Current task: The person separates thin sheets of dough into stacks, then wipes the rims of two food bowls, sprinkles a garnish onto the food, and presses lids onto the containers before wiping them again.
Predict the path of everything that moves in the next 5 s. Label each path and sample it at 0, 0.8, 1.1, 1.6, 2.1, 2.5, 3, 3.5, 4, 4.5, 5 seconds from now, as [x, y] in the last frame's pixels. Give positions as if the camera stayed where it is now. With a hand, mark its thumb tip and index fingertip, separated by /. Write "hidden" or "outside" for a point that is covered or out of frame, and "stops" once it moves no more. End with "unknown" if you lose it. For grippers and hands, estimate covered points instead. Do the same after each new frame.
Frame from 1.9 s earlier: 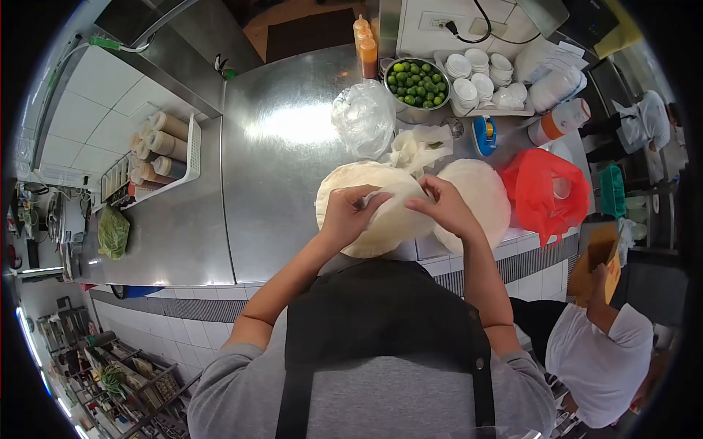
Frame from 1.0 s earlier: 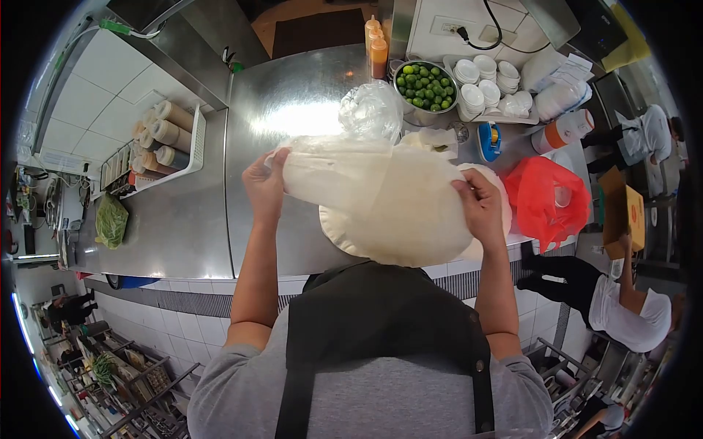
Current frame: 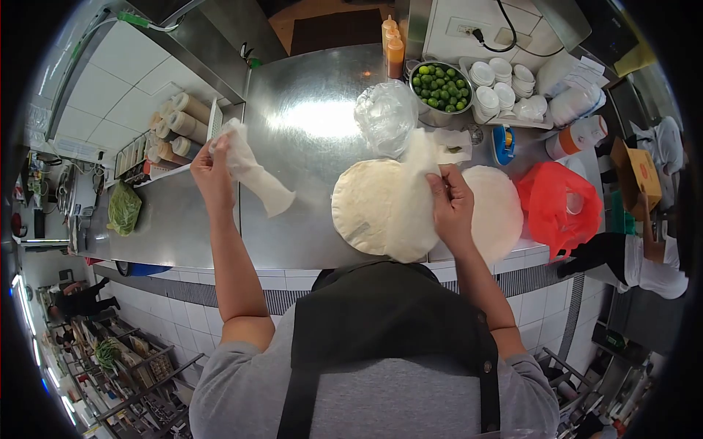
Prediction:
thin translucent dough sheet: [253, 171] [495, 188] [525, 181] [492, 215] [485, 211] stops
layered round dough sheets: [415, 198] [377, 205] [377, 205] [377, 205] [377, 205] [377, 205] [374, 208] [379, 207] [381, 208] stops
left hand: [220, 139]/[228, 136] [475, 170]/[472, 158] [490, 190]/[495, 189] [458, 240]/[466, 240] [409, 245]/[416, 242] [320, 208]/[318, 204] [367, 215]/[365, 209] [378, 206]/[378, 208] [378, 201]/[379, 208] [383, 208]/[384, 213] [383, 205]/[386, 213]
right hand: [430, 175]/[428, 179] [533, 174]/[532, 167] [541, 224]/[542, 211] [506, 256]/[503, 245] unknown

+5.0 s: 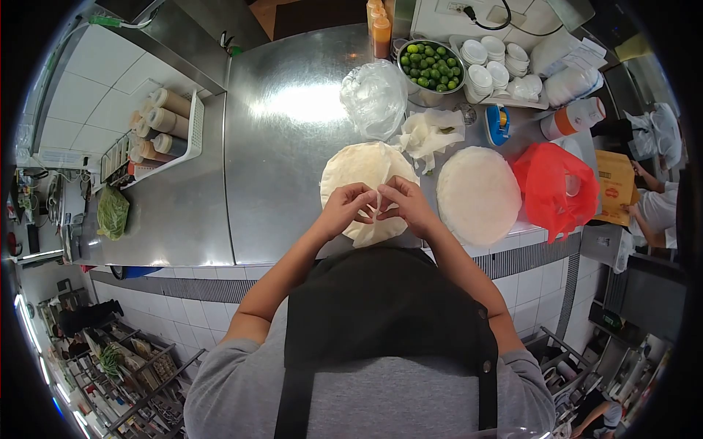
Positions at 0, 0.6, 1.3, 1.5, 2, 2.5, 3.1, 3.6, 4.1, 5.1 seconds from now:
thin translucent dough sheet: hidden hidden hidden hidden [364, 191] [365, 184] [373, 194] [399, 183] [384, 181] [395, 181]
layered round dough sheets: [377, 195] [379, 195] [379, 196] [382, 199] [377, 194] [393, 190] [392, 200] [420, 191] [416, 189] [430, 183]
left hand: [374, 192]/[378, 200] [375, 194]/[368, 199] [379, 181]/[375, 181] [377, 178]/[376, 178] [369, 155]/[359, 153] [364, 152]/[362, 151] [378, 165]/[385, 168] [375, 172]/[380, 140] [372, 147]/[354, 131] [386, 155]/[373, 151]
right hand: [381, 186]/[383, 196] [383, 192]/[379, 194] [385, 185]/[382, 188] [394, 179]/[400, 185] [401, 183]/[390, 184] [433, 182]/[424, 177] [410, 158]/[414, 161] [416, 165]/[412, 164] [440, 152]/[440, 157] [466, 154]/[461, 153]

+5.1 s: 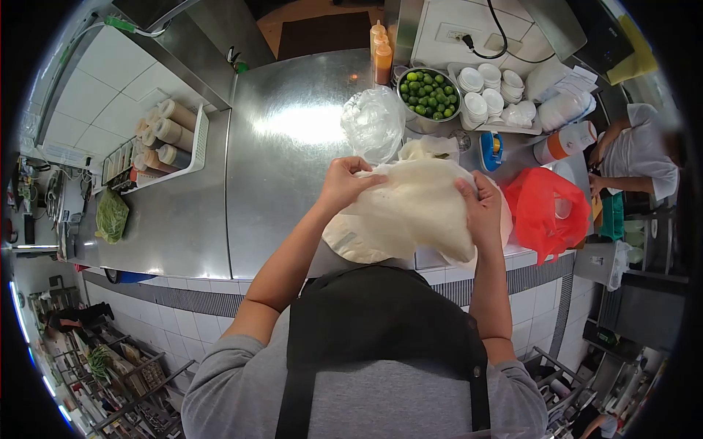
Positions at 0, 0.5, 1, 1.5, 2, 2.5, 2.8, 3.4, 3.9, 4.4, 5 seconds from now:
thin translucent dough sheet: [390, 206] [343, 193] [249, 195] [403, 215] [514, 212] [480, 223] [478, 223] [471, 221] stops
layered round dough sheets: [423, 209] [453, 201] [420, 193] [364, 216] stops
left hand: [382, 181]/[370, 177] [312, 169]/[310, 169] [240, 166]/[242, 169] [421, 190]/[420, 183] [505, 182]/[511, 176] [452, 249]/[470, 245] [451, 260]/[466, 251] [320, 219]/[305, 202] [346, 209]/[345, 204] [361, 201]/[363, 204] [370, 211]/[365, 205]
right hand: [457, 182]/[453, 181] [513, 176]/[506, 177] [436, 183]/[430, 179] [438, 206]/[459, 174] [541, 209]/[542, 204] [493, 259]/[494, 256] [490, 265]/[489, 259] [448, 211]/[474, 190] [362, 213]/[362, 204] [368, 208]/[367, 206] [372, 212]/[372, 215]

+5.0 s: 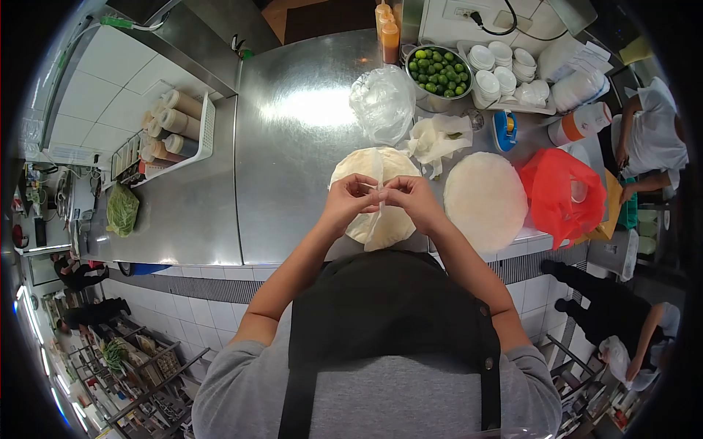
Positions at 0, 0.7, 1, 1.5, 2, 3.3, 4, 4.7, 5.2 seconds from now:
left hand: [381, 191]/[376, 185] [363, 193]/[367, 186] [375, 197]/[379, 189] [382, 180]/[375, 172] [375, 183]/[377, 184] [390, 168]/[388, 162] [361, 173]/[358, 162] [384, 168]/[385, 170] [385, 168]/[387, 162]
right hand: [383, 192]/[383, 195] [397, 195]/[402, 199] [387, 187]/[393, 190] [380, 198]/[376, 191] [411, 195]/[418, 187] [418, 197]/[420, 188] [401, 178]/[403, 185] [391, 180]/[392, 182] [395, 168]/[414, 177]

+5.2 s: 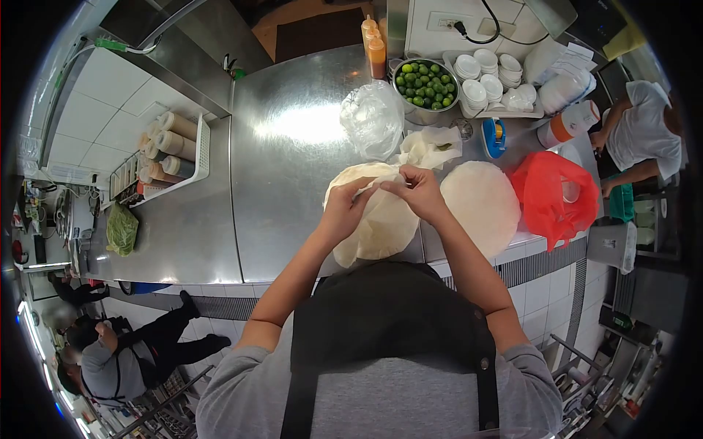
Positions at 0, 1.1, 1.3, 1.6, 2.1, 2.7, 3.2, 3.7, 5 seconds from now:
thin translucent dough sheet: [382, 214] [381, 208] [381, 202] [383, 199] [479, 209] [484, 205] [480, 210] stops
layered round dough sheets: [369, 219] [368, 212] [360, 198] [336, 180] [288, 184] [321, 185] [338, 188] [332, 194] [358, 213]
left hand: [375, 185]/[377, 178] [366, 187]/[366, 185] [345, 179]/[347, 178] [312, 175]/[315, 175] [261, 158]/[265, 157] [287, 155]/[291, 153] [316, 155]/[317, 154] [317, 164]/[319, 163] [353, 194]/[356, 186]
right hand: [385, 184]/[404, 192] [382, 198]/[390, 192] [391, 182]/[388, 183] [411, 182]/[404, 181] [498, 196]/[495, 195] [533, 200]/[528, 200] [518, 210]/[522, 208] [500, 184]/[502, 175] [368, 204]/[366, 191]

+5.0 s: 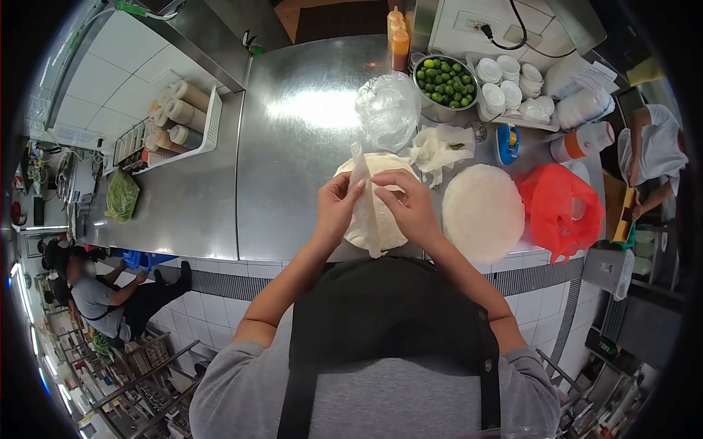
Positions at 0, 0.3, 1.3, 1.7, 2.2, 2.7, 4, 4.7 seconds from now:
layered round dough sheets: [365, 201] [373, 202] [376, 200] [376, 201] [380, 204] [380, 202] [386, 175] [379, 179]
left hand: [362, 181]/[366, 173] [358, 178]/[372, 176] [374, 179]/[378, 178] [374, 179]/[375, 182] [376, 186]/[377, 194] [384, 188]/[379, 195] [370, 160]/[371, 158] [358, 158]/[363, 159]
right hand: [376, 192]/[376, 179] [379, 179]/[375, 182] [380, 193]/[381, 191] [379, 195]/[380, 195] [388, 190]/[391, 196] [386, 192]/[390, 199] [412, 175]/[425, 168] [401, 176]/[410, 181]

